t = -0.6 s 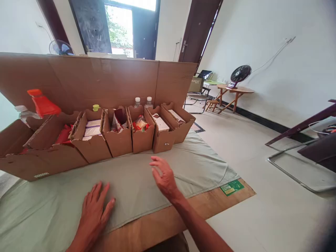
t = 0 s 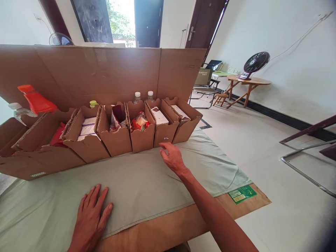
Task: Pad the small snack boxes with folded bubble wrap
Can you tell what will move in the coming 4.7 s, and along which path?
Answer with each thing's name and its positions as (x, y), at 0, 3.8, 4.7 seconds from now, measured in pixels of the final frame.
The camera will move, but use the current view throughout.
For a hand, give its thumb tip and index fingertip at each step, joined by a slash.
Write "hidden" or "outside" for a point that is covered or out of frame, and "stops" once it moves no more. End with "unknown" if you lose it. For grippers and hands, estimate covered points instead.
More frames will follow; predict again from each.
cardboard bin with white snack carton: (184, 119) (158, 171) (120, 154)
left hand: (108, 203)/(107, 189) (137, 208)/(129, 177) (116, 207)/(107, 184)
right hand: (161, 150)/(156, 145) (195, 180)/(183, 164) (153, 167)/(155, 157)

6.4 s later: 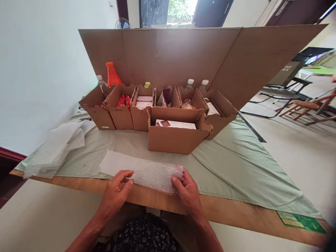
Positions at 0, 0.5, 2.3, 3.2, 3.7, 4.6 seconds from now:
long bubble wrap strip: (143, 172) (166, 175) (172, 175) (168, 177) (142, 170) (136, 159)
left hand: (133, 180)/(135, 174) (156, 180)/(162, 172) unknown
right hand: (174, 175)/(173, 167) (191, 177)/(188, 165) (209, 158)/(208, 147) (204, 173)/(202, 172) (158, 203)/(159, 181) (150, 179)/(147, 169)

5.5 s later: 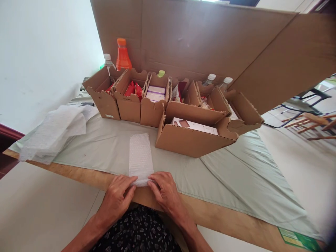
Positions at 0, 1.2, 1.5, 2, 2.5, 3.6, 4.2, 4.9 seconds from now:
long bubble wrap strip: (141, 161) (141, 162) (142, 167) (144, 166) (149, 183) (174, 120) (172, 123) (169, 126)
left hand: (133, 185)/(139, 179) (134, 169)/(135, 163) (134, 177)/(137, 171) (133, 175)/(133, 169) (140, 177)/(150, 171) (151, 181)/(155, 175) (150, 181)/(155, 175) (171, 143)/(164, 128)
right hand: (150, 181)/(147, 179) (151, 180)/(144, 171) (153, 180)/(149, 171) (151, 173)/(148, 165) (157, 186)/(160, 167) (178, 110)/(176, 114) (169, 121)/(168, 124) (226, 150)/(235, 143)

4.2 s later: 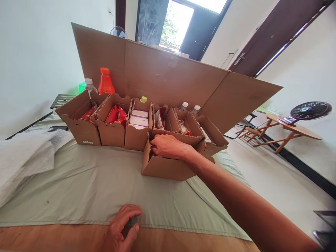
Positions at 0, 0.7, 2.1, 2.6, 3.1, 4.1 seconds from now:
cardboard bin with white snack carton: (173, 161) (177, 159) (209, 195) (232, 193) (247, 186) (224, 148)
left hand: (136, 222)/(142, 213) (157, 171)/(149, 153) (187, 247)/(178, 204) (218, 251)/(227, 229) (234, 232)/(224, 194) (178, 193)/(184, 189)
right hand: (153, 148)/(153, 150) (206, 173)/(211, 164) (259, 207)/(246, 186) (276, 207)/(265, 191) (245, 209)/(240, 200) (231, 167)/(228, 164)

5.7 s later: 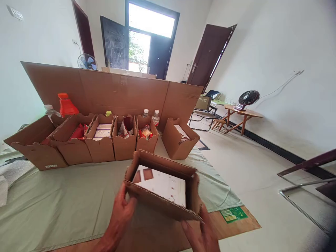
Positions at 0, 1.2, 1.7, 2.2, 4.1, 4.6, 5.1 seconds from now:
cardboard bin with white snack carton: (163, 186) (131, 160) stops
short bubble wrap sheet: hidden outside outside (99, 221) (111, 213) stops
left hand: (136, 192)/(136, 175) outside outside outside/(97, 248) outside outside outside

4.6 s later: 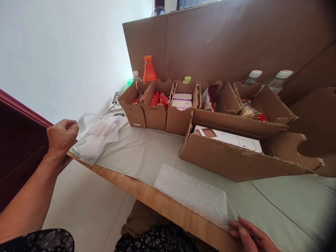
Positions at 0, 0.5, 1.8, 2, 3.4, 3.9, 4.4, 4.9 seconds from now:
cardboard bin with white snack carton: (242, 150) (242, 150) (242, 150) (242, 150) (242, 150) (225, 146) (212, 140) (212, 140)
short bubble wrap sheet: (192, 195) (192, 195) (197, 198) (154, 161) (137, 156) stops
long bubble wrap strip: (90, 130) (128, 161) outside (227, 240) (208, 200) (211, 202) (209, 202) (216, 217)
left hand: (77, 126)/(78, 124) (119, 145)/(117, 148) (168, 175)/(166, 177) (141, 149)/(137, 150) (162, 179)/(156, 177) (190, 162)/(187, 148) (169, 176)/(164, 164) (165, 171)/(167, 172)

